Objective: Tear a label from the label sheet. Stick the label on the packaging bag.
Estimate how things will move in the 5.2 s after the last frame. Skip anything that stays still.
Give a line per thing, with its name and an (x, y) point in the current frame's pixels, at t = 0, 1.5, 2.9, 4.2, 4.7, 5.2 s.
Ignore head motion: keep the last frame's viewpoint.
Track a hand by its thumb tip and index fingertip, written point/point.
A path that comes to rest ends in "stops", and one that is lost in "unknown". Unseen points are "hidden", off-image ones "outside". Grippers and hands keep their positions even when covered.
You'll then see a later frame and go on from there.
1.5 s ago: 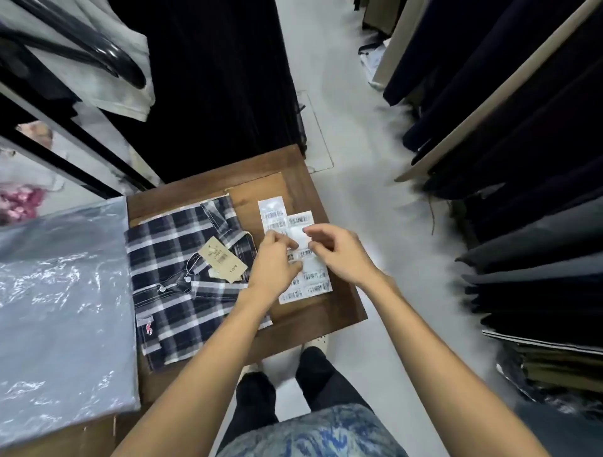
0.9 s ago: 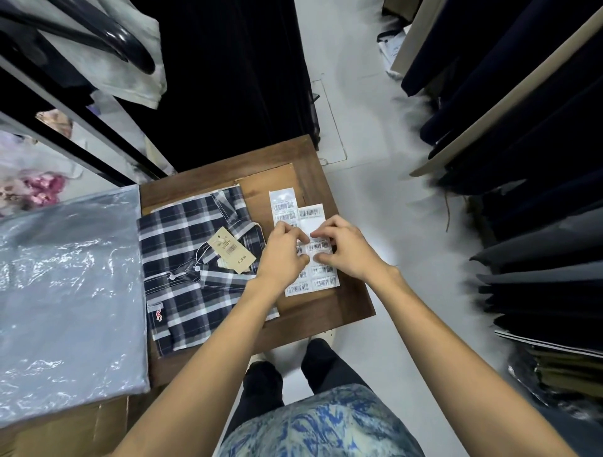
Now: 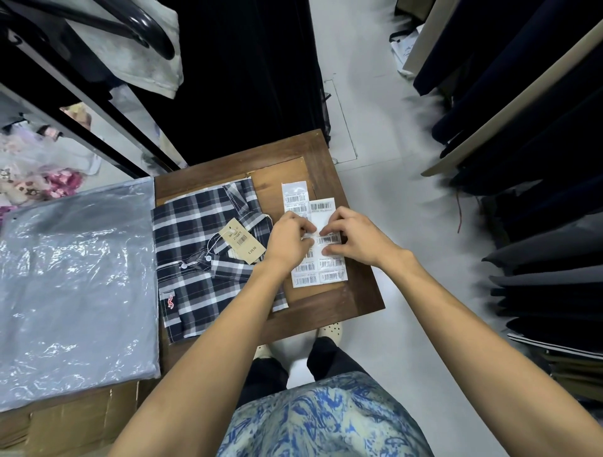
small barcode label: hidden (323, 240) (330, 239) (316, 218) (236, 184) (72, 191)
left hand: (308, 239)/(312, 229) (310, 241)/(312, 229) (320, 239)/(314, 251) (307, 213)/(306, 217) (221, 186)/(229, 185) (49, 200)/(53, 195)
right hand: (324, 250)/(321, 234) (323, 241)/(323, 237) (331, 251)/(333, 235) (322, 214)/(321, 213) (246, 181)/(243, 170) (85, 189)/(80, 187)

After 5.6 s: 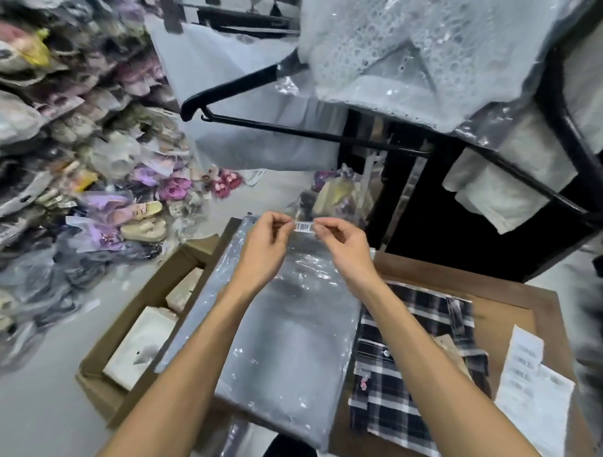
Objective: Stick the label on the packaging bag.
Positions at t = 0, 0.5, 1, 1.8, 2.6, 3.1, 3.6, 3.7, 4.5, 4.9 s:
small barcode label: (303, 227) (239, 189) (250, 232) stops
left hand: (288, 222)/(287, 222) (228, 188)/(228, 184) (242, 233)/(238, 223) (240, 229)/(227, 224) (240, 228)/(227, 223) (238, 231)/(229, 224) (243, 233)/(227, 226) (243, 233)/(225, 225) (246, 234)/(227, 228) (244, 235)/(237, 227)
right hand: (313, 224)/(310, 220) (254, 193)/(253, 187) (260, 235)/(260, 232) (257, 230)/(268, 219) (257, 232)/(264, 232) (256, 232)/(262, 230) (257, 233)/(267, 229) (257, 235)/(266, 230) (252, 226)/(260, 222) (258, 229)/(266, 226)

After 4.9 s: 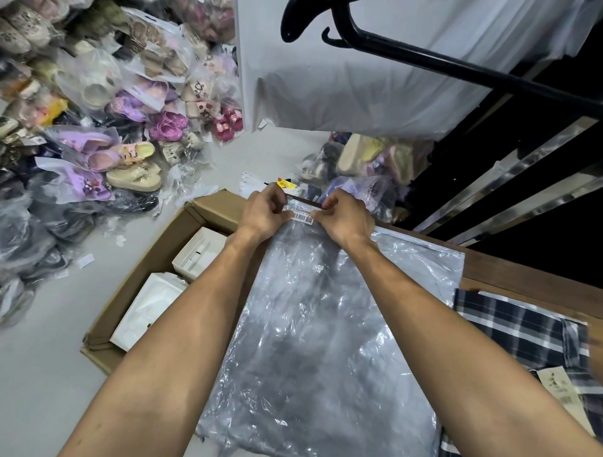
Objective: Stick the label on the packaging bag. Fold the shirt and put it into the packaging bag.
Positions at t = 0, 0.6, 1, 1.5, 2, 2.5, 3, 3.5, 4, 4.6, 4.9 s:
small barcode label: (301, 218) (301, 219) (300, 219) (298, 218) (303, 218) (303, 218) (303, 218) (303, 218) (329, 208) (415, 242) (435, 266)
clear plastic packaging bag: (330, 335) (330, 335) (330, 335) (330, 335) (330, 335) (330, 335) (330, 335) (326, 334) (302, 323) (298, 303) (303, 308)
folded plaid shirt: (528, 356) (528, 356) (528, 356) (528, 356) (528, 356) (528, 356) (528, 356) (528, 356) (531, 418) stops
left hand: (291, 216)/(284, 206) (289, 214)/(292, 206) (287, 216)/(289, 206) (287, 216)/(290, 206) (287, 217)/(291, 207) (333, 232)/(318, 218) (471, 343)/(454, 316) (441, 358)/(422, 321) (388, 377)/(388, 303) (311, 386)/(368, 337) (357, 385)/(381, 341)
right hand: (313, 212)/(324, 209) (312, 225)/(307, 212) (310, 229)/(294, 218) (315, 231)/(302, 212) (331, 233)/(318, 218) (378, 238)/(371, 224) (487, 331)/(485, 310) (519, 391)/(516, 356) (468, 386)/(495, 344) (470, 390)/(491, 351) (473, 395)/(492, 350)

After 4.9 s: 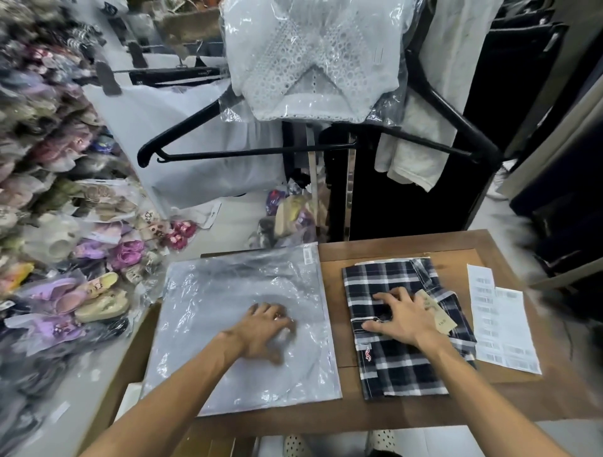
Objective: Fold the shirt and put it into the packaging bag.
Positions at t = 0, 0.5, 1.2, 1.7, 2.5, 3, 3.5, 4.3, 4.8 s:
small barcode label: (309, 255) (323, 265) stops
clear plastic packaging bag: (245, 330) (243, 332) (243, 337) (240, 339) stops
folded plaid shirt: (407, 327) (408, 327) (406, 326) (398, 328) (396, 347) (380, 337) (373, 326) (349, 332) (347, 329)
left hand: (284, 356)/(295, 320) (321, 350)/(323, 309) (328, 333)/(324, 338) (323, 329)/(318, 334) (327, 333)/(318, 349) (328, 334)/(323, 351) (326, 330)/(321, 341) (336, 328)/(331, 336) (335, 324)/(331, 328)
right hand: (362, 327)/(375, 297) (382, 350)/(360, 300) (360, 367)/(355, 359) (328, 335)/(331, 333) (326, 309)/(325, 297) (341, 336)/(327, 321) (353, 307)/(353, 288) (387, 305)/(408, 299) (379, 299)/(393, 287)

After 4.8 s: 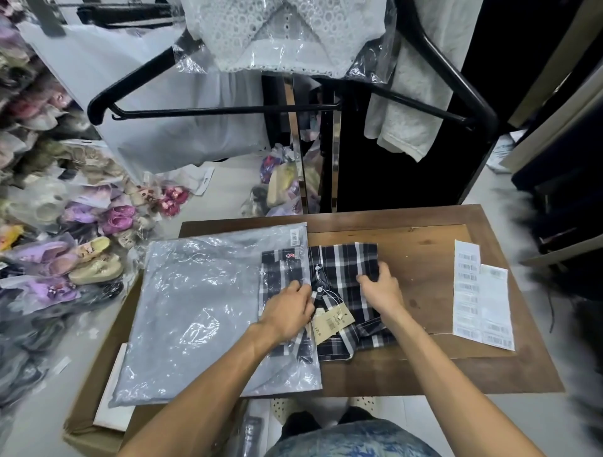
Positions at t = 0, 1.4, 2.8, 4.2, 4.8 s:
folded plaid shirt: (325, 302) (280, 307) (232, 305) stops
left hand: (313, 297)/(308, 301) (319, 301)/(316, 313) (318, 302)/(311, 313) (306, 247)/(312, 230) (309, 260)/(314, 228)
right hand: (359, 273)/(376, 261) (352, 275)/(349, 276) (335, 266)/(297, 281) (313, 226)/(312, 240) (312, 230)/(313, 237)

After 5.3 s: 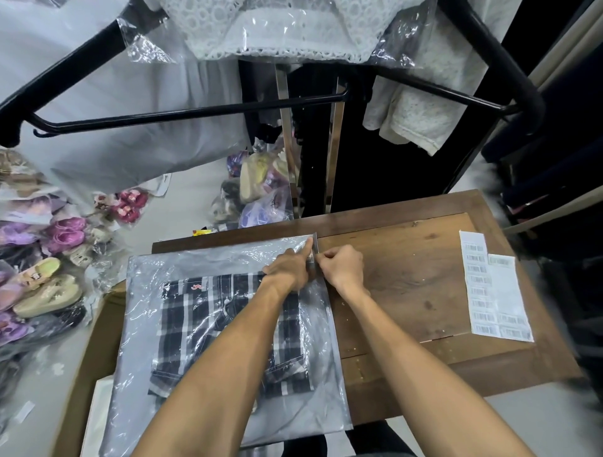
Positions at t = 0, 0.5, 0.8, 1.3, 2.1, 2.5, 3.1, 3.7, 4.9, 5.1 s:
small barcode label: (306, 245) (306, 245) (306, 245) (306, 245) (306, 245) (306, 245) (306, 245) (306, 245) (320, 236) (291, 228)
clear plastic packaging bag: (226, 341) (228, 339) (222, 334) (227, 342) (223, 348) (223, 350) (230, 356) (246, 363) (253, 337) (259, 358)
folded plaid shirt: (231, 336) (231, 336) (231, 336) (231, 336) (231, 336) (231, 336) (231, 336) (231, 336) (249, 324) (262, 343)
left hand: (310, 272)/(312, 235) (316, 269)/(312, 236) (317, 271)/(312, 240) (322, 347)/(317, 299) (326, 352)/(317, 297) (327, 353)/(317, 300) (343, 385)/(336, 329) (359, 410)/(351, 339) (303, 294)/(311, 280) (293, 292)/(300, 274)
right hand: (319, 254)/(319, 258) (323, 283)/(323, 285) (328, 304)/(328, 304) (321, 295)/(324, 302) (329, 322)/(326, 325) (335, 344)/(333, 347) (347, 361)/(341, 367) (360, 395)/(362, 401) (291, 351)/(303, 339) (304, 328)/(321, 320)

